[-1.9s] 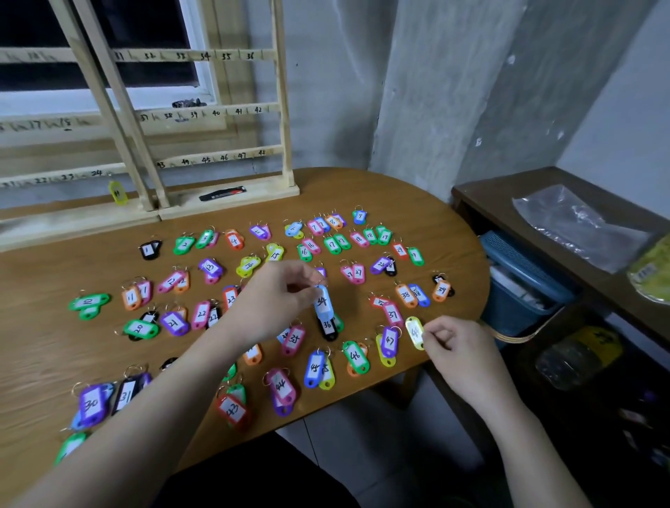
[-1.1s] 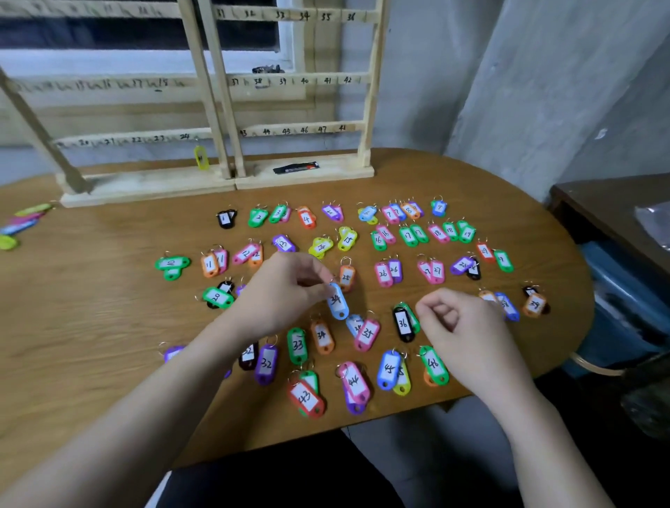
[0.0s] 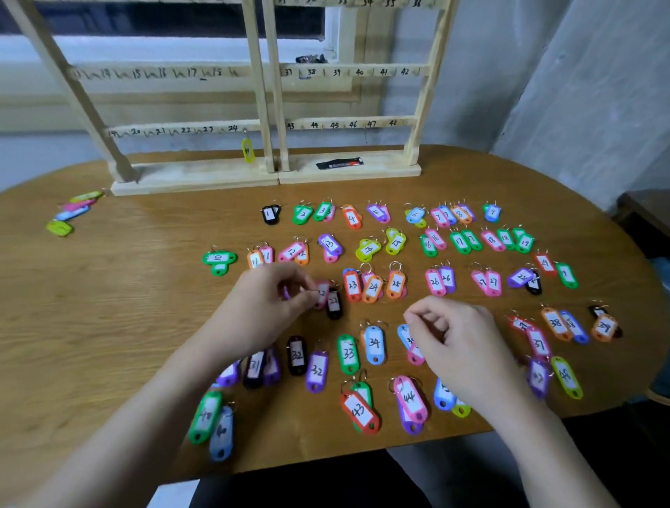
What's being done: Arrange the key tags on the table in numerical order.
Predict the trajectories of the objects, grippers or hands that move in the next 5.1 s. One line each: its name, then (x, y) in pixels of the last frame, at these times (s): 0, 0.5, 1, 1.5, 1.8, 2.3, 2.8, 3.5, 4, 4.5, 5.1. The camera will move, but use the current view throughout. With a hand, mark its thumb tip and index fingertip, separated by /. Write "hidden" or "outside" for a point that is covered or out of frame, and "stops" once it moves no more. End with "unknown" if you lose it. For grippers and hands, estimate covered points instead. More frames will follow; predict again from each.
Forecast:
yellow key tag 41: (59, 227) (59, 227) (59, 227) (49, 225) (42, 224) (56, 225) (58, 224) (49, 217) (134, 250) (280, 402) (279, 410)
yellow key tag 48: (86, 196) (86, 196) (86, 196) (76, 199) (78, 205) (77, 206) (79, 197) (95, 199) (203, 228) (331, 342) (404, 377)
left hand: (315, 293)/(314, 297) (70, 259)/(76, 266) (54, 221)/(43, 216) (56, 221)/(57, 221) (10, 211)/(27, 230) (22, 213)/(34, 238) (26, 213)/(35, 237) (14, 214)/(31, 229) (112, 221)/(115, 251) (270, 374)/(258, 392) (297, 389)/(290, 385)
right hand: (409, 317)/(408, 330) (217, 271)/(222, 283) (90, 206)/(78, 208) (63, 204)/(68, 200) (72, 204)/(75, 207) (81, 204)/(79, 208) (74, 200)/(79, 205) (101, 195)/(93, 194) (205, 216)/(192, 212) (335, 325)/(325, 326) (411, 354)/(402, 357)

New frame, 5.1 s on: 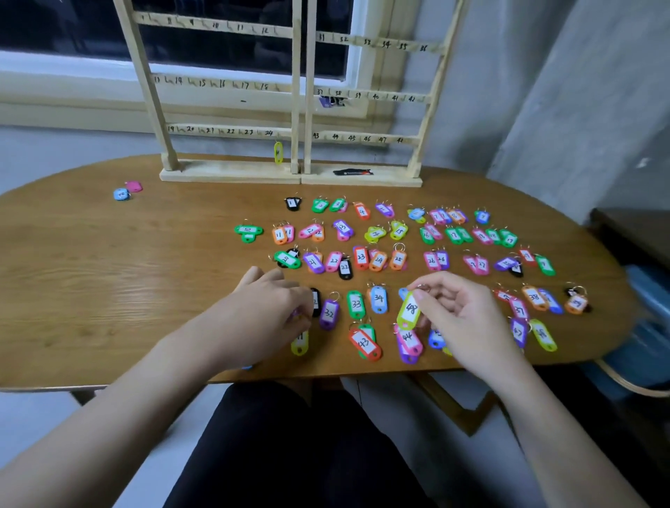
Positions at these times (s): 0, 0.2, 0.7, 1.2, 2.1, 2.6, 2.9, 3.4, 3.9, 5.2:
yellow key tag 48: (409, 311) (441, 321) (552, 330) (548, 335) stops
light blue key tag 42: (121, 194) (121, 194) (121, 194) (121, 194) (121, 194) (121, 194) (122, 192) (118, 188) (123, 194) (294, 288)
pink key tag 42: (134, 186) (134, 186) (134, 186) (134, 186) (134, 186) (134, 186) (133, 183) (136, 183) (134, 183) (344, 306)
left hand: (320, 315)/(313, 314) (332, 307)/(324, 304) (413, 305)/(406, 303) (420, 295)/(414, 296) (170, 218)/(168, 214) (100, 190)/(106, 181) (109, 186)/(117, 181) (117, 184)/(120, 185) (116, 187)/(119, 187) (280, 286)/(280, 288)
right hand: (416, 292)/(408, 291) (447, 304)/(442, 302) (556, 311)/(553, 313) (557, 309)/(548, 313) (243, 209)/(241, 215) (130, 180)/(137, 179) (132, 180)/(137, 190) (149, 174)/(146, 187) (146, 179)/(144, 190) (352, 315)/(352, 328)

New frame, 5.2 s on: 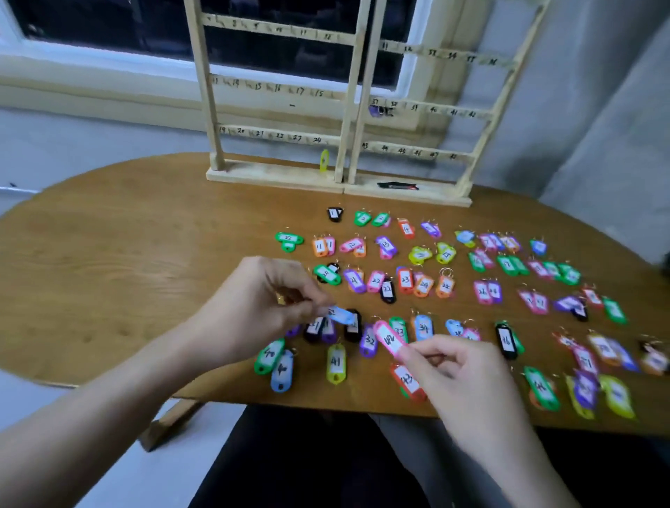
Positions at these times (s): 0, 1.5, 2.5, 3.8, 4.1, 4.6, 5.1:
light blue key tag 42: (339, 315) (368, 373) (367, 379) hidden hidden hidden hidden
pink key tag 42: (390, 339) (388, 376) (380, 393) hidden hidden hidden hidden
left hand: (324, 310)/(325, 313) (389, 361)/(395, 358) (379, 358)/(391, 357) (282, 204)/(288, 206) stops
right hand: (399, 351)/(399, 368) (374, 384)/(405, 408) (381, 397)/(381, 397) (324, 181)/(332, 177) (314, 170)/(325, 171) (317, 167)/(333, 182) (319, 156)/(334, 169)

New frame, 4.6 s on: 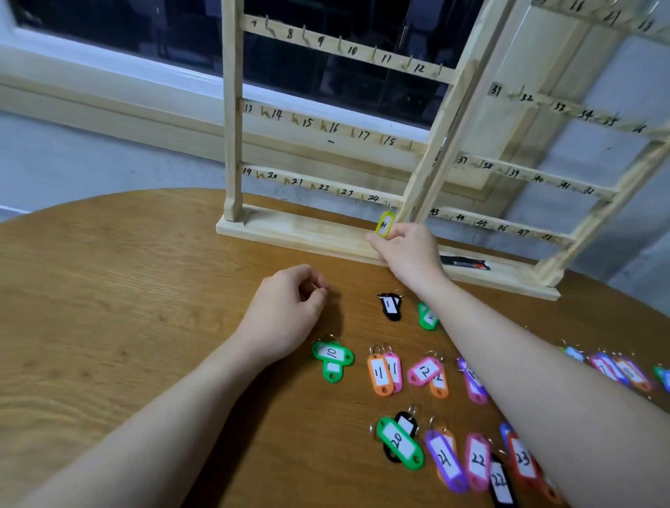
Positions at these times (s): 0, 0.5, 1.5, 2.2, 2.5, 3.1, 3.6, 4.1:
yellow key tag 41: (385, 224) (392, 213) (450, 501) outside outside outside outside hidden
left hand: (323, 286)/(328, 290) (324, 286)/(329, 289) (299, 417)/(317, 422) outside outside outside (363, 311)/(364, 309) (379, 295)/(389, 291)
right hand: (369, 232)/(386, 253) (378, 223)/(397, 242) outside outside outside outside (433, 317)/(433, 328) (399, 288)/(397, 294)

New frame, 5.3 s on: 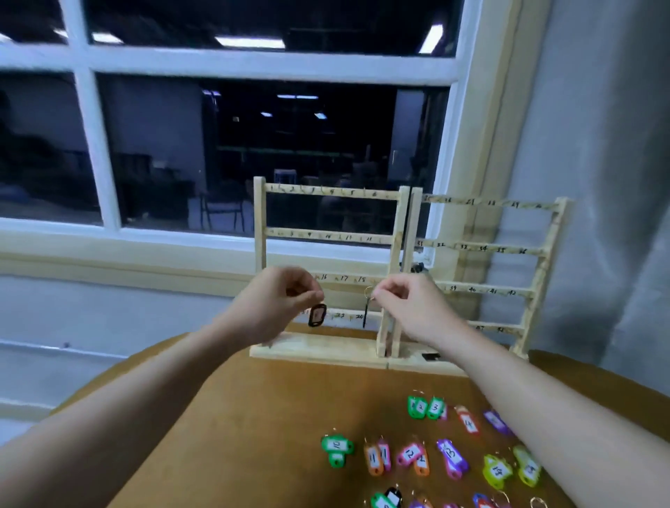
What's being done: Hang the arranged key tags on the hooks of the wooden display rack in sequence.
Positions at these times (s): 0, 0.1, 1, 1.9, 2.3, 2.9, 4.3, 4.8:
black key tag 1: (317, 314) (315, 304) (272, 182) (276, 205) stops
black key tag 1: (365, 312) (361, 299) (292, 183) (284, 198) (281, 201) stops
left hand: (323, 295)/(320, 300) (315, 275)/(313, 281) (268, 160)/(270, 173) (272, 180)/(272, 196) (269, 181)/(270, 195) (279, 206)/(280, 218) (408, 396)/(410, 390) (405, 387)/(408, 392)
right hand: (375, 288)/(373, 302) (372, 270)/(368, 285) (303, 162)/(297, 175) (290, 180)/(284, 189) (289, 187)/(284, 195) (316, 193)/(312, 192) (420, 393)/(419, 395) (418, 385)/(415, 390)

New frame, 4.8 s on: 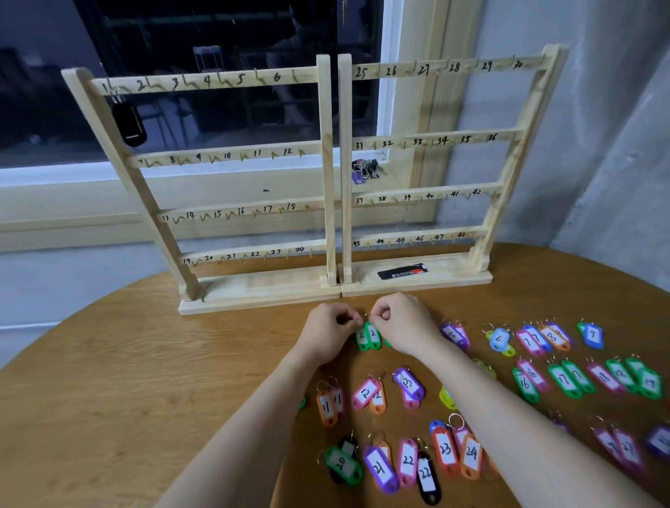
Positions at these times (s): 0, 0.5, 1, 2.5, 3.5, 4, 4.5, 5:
green key tag 2: (362, 337) (284, 262) (152, 128) (159, 119) stops
green key tag 2: (373, 335) (322, 276) (196, 134) (175, 123) (172, 111) (174, 121) (164, 118) (164, 118)
left hand: (360, 320)/(363, 324) (267, 250)/(272, 255) (122, 82)/(134, 107) (113, 87)/(127, 117) (116, 130)/(132, 162) (138, 154)/(154, 190) (249, 218)/(255, 243) (394, 321)/(393, 322)
right hand: (373, 315)/(370, 320) (327, 257)/(323, 263) (180, 90)/(185, 114) (171, 72)/(167, 97) (173, 76)/(160, 102) (175, 90)/(172, 119) (336, 202)/(334, 218) (416, 326)/(415, 329)

